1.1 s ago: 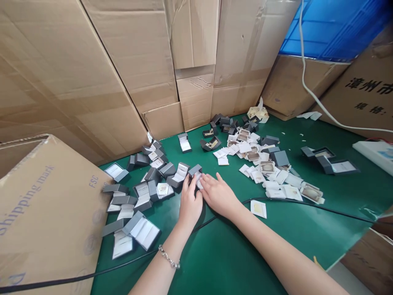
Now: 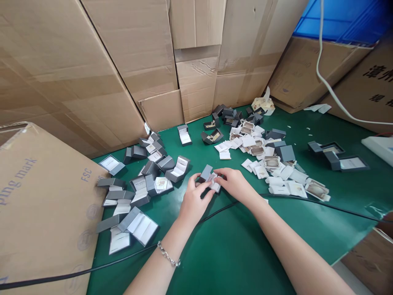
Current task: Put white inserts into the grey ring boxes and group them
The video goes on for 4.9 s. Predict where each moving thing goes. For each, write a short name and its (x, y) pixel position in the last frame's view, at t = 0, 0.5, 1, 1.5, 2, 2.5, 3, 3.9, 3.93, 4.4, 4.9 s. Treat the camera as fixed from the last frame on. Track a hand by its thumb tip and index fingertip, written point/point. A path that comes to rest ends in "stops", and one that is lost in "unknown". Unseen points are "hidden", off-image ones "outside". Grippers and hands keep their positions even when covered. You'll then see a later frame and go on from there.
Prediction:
grey ring box: (210, 178) (210, 185) (208, 190) (208, 190) (207, 189) (207, 190) (210, 190) (205, 187) stops
left hand: (211, 191)/(212, 187) (211, 196)/(206, 179) (198, 191)/(203, 181) (200, 190)/(203, 181) (201, 190)/(202, 180) (201, 189)/(202, 180) (198, 190)/(205, 182) (202, 190)/(198, 178) stops
right hand: (216, 178)/(212, 172) (218, 182)/(208, 179) (209, 178)/(203, 173) (210, 179)/(205, 180) (210, 178)/(206, 179) (209, 180)/(205, 181) (211, 179)/(212, 179) (212, 175)/(206, 171) (212, 175)/(206, 171) (212, 174)/(206, 175) (211, 173)/(207, 175)

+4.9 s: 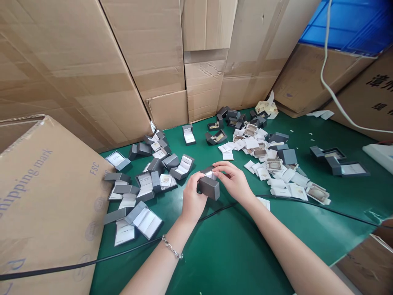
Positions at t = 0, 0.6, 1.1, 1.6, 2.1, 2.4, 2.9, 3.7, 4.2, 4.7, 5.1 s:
grey ring box: (209, 184) (210, 185) (213, 187) (211, 184) (206, 176) (203, 178) (212, 184) (215, 185) (206, 156) (174, 141) (174, 141)
grey ring box: (216, 138) (216, 138) (216, 138) (216, 138) (216, 138) (216, 138) (216, 138) (216, 138) (216, 138) (206, 133) (196, 161)
white lid liner card: (251, 166) (251, 166) (251, 166) (251, 166) (244, 167) (230, 168) (213, 176) (215, 176) (206, 153) hidden hidden
left hand: (205, 187)/(204, 176) (204, 186)/(206, 179) (209, 189)/(207, 180) (215, 190)/(204, 175) (202, 177)/(205, 172) (199, 176)/(202, 172) (207, 178)/(212, 179) (210, 182)/(211, 175) (210, 183)/(205, 175) (211, 187)/(213, 183) (194, 181)/(198, 177)
right hand: (216, 172)/(212, 173) (215, 173)/(215, 174) (217, 172)/(212, 168) (222, 166)/(217, 163) (248, 169)/(246, 161) (232, 166)/(228, 163) (220, 173)/(213, 173) (218, 173)/(216, 173) (211, 152)/(209, 150) (203, 131)/(214, 118) (212, 142)/(210, 143)

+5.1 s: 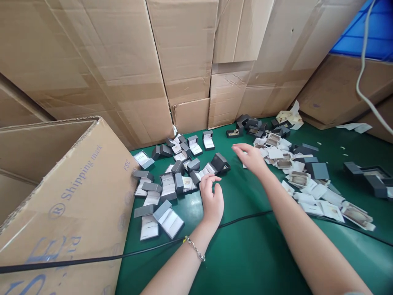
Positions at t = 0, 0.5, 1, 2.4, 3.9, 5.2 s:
grey ring box: (220, 164) (220, 164) (220, 164) (230, 172) (233, 183) (246, 178)
white lid liner card: (244, 155) (244, 155) (240, 153) (236, 155) stops
white folded liner strip: hidden hidden hidden (229, 182) hidden (236, 173)
left hand: (217, 186)/(221, 183) (225, 190)/(227, 176) (229, 192)/(235, 187) (225, 190)/(228, 181) (227, 180)/(225, 177) (227, 180)/(226, 174)
right hand: (235, 148)/(232, 150) (250, 156)/(245, 156) (243, 157)/(246, 153) (233, 183)/(233, 190) (231, 185)/(231, 189) (242, 171)/(244, 159)

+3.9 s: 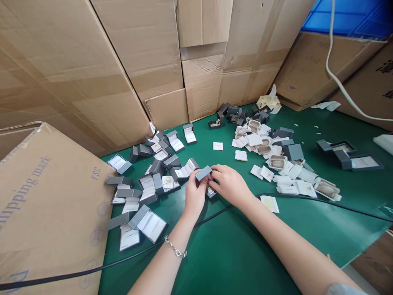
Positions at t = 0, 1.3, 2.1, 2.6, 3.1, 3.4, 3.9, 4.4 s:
grey ring box: (206, 179) (217, 173) (204, 179) (204, 177) (210, 181) (210, 179) (212, 183) (213, 183)
white lid liner card: (218, 146) (218, 146) (218, 146) (218, 145) (222, 168) (228, 155) (210, 169) (212, 172)
white folded liner strip: hidden (215, 166) (205, 173) (205, 173) (211, 176) (210, 175) (213, 178) (214, 180)
left hand: (207, 175)/(205, 172) (205, 175)/(207, 168) (201, 178)/(194, 170) (199, 176)/(195, 170) (208, 178)/(202, 169) (207, 176)/(202, 167) (209, 177)/(205, 168) (212, 180)/(207, 168)
right hand: (212, 179)/(212, 183) (221, 163)/(224, 150) (223, 161)/(216, 157) (217, 158)/(216, 147) (220, 172)/(218, 163) (228, 158)/(225, 151) (216, 167)/(211, 167) (214, 169)/(216, 170)

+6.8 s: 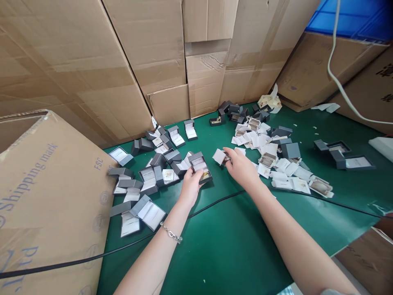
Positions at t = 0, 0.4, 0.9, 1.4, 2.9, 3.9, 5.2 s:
grey ring box: (200, 168) (201, 168) (202, 167) (197, 162) (206, 156) stops
white ring cushion insert: (226, 157) (223, 157) (224, 153) (205, 169) (211, 163) (207, 167) (206, 170)
right hand: (230, 160)/(223, 148) (233, 158)/(223, 147) (228, 159)/(223, 149) (213, 175)/(201, 165) (212, 168)/(210, 154) (207, 175)/(202, 159) (209, 178)/(202, 159)

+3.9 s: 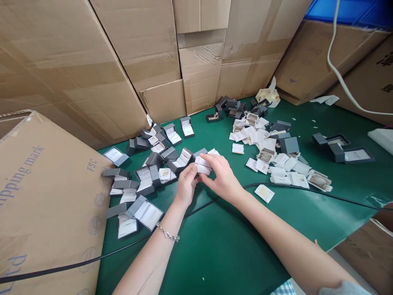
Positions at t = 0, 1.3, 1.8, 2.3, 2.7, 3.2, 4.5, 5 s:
left hand: (196, 166)/(203, 169) (195, 164)/(204, 163) (190, 162)/(200, 160) stops
right hand: (204, 173)/(198, 157) (206, 176)/(198, 157) (206, 171)/(201, 157) (206, 167)/(206, 168) (207, 166)/(208, 168) (206, 168)/(206, 170) (205, 170)/(205, 175) (203, 174)/(204, 177)

